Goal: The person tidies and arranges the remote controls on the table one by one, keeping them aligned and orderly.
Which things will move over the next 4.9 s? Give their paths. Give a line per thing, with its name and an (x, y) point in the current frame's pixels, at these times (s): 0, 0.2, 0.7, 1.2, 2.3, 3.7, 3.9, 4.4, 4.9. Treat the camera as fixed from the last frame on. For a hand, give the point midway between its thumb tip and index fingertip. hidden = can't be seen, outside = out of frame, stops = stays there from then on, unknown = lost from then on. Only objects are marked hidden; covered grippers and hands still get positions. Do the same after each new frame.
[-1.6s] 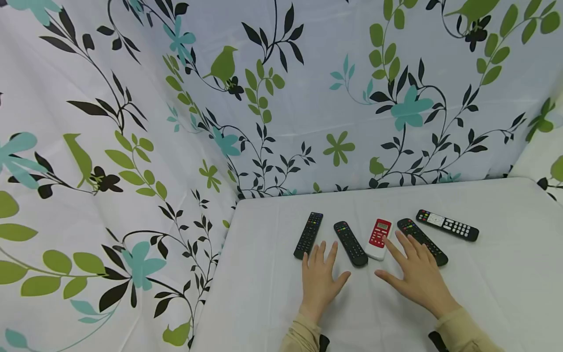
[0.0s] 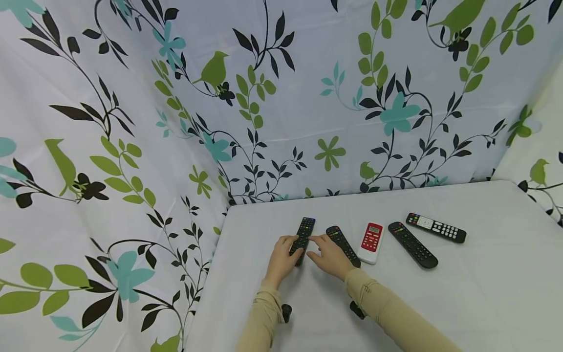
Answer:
slim rectangular black remote: (301, 240) (301, 240) (301, 240) (301, 241) (300, 246) (298, 265) stops
left hand: (295, 241) (293, 242) (290, 243) (287, 244) (288, 252) (287, 273) stops
right hand: (304, 245) (303, 245) (301, 247) (299, 248) (301, 255) (301, 275) (301, 276) (302, 276) (305, 272)

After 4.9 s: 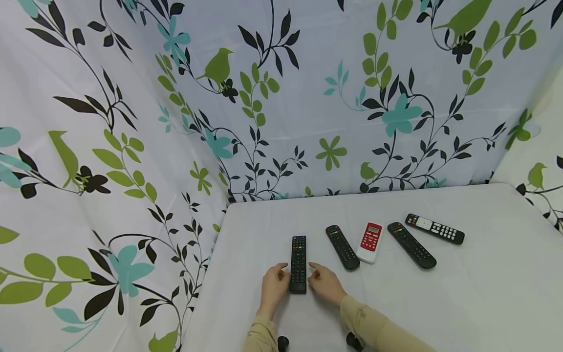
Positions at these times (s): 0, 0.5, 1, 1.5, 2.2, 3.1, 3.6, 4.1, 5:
short rounded black remote: (342, 247) (342, 247) (342, 247) (342, 247) (342, 248) (339, 251) (336, 256) (332, 258) (328, 258)
left hand: (284, 267) (301, 253) (319, 245) (329, 248) (336, 253) (329, 257) (324, 262) (319, 263) (316, 263)
right hand: (304, 270) (313, 253) (338, 230) (346, 240) (345, 243) (343, 251) (340, 258) (335, 261) (330, 260)

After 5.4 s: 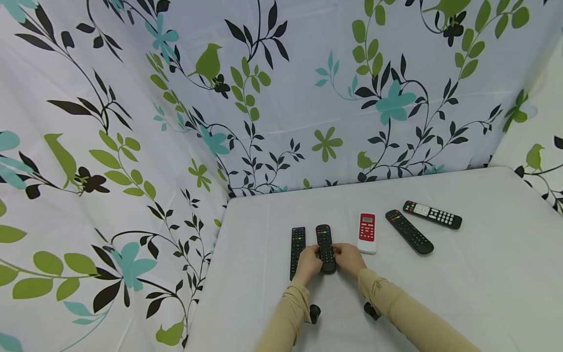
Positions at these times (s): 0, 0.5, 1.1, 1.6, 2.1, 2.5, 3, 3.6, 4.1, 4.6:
red and white remote: (367, 233) (367, 233) (367, 233) (367, 233) (366, 234) (366, 234) (366, 235) (364, 237) (359, 243) (357, 243)
left hand: (314, 254) (314, 246) (333, 235) (345, 234) (352, 234) (351, 234) (352, 234) (351, 238) (346, 244) (345, 246)
right hand: (328, 250) (329, 246) (345, 233) (374, 229) (374, 232) (370, 233) (370, 234) (368, 235) (363, 240) (361, 241)

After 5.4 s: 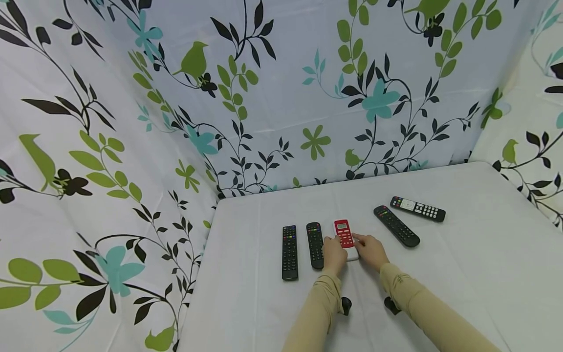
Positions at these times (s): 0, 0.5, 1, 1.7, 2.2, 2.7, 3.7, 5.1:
long rounded black remote: (397, 226) (397, 226) (397, 226) (397, 226) (396, 227) (395, 228) (389, 233) (380, 239)
left hand: (334, 242) (335, 244) (347, 228) (380, 227) (388, 233) (387, 234) (380, 239) (371, 243)
right hand: (349, 238) (350, 238) (354, 228) (392, 214) (402, 223) (398, 225) (392, 231) (384, 237)

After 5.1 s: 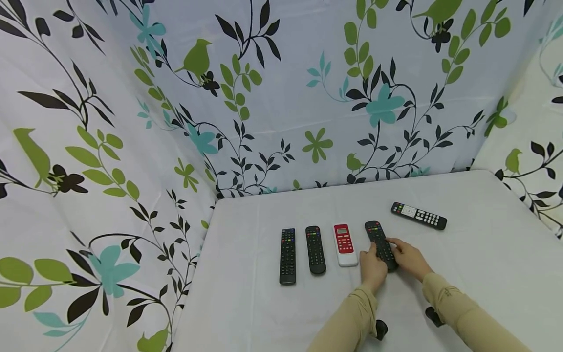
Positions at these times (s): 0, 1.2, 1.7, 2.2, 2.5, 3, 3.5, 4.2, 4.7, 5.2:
black remote with white buttons: (419, 215) (419, 215) (419, 215) (419, 215) (418, 216) (419, 218) (419, 218) (419, 221) (419, 233) (420, 240)
left hand: (371, 249) (370, 250) (391, 244) (408, 243) (409, 245) (402, 243) (402, 245) (404, 244) (409, 248) (420, 258)
right hand: (384, 243) (383, 244) (401, 235) (431, 214) (432, 212) (426, 218) (423, 221) (422, 225) (423, 237) (423, 245)

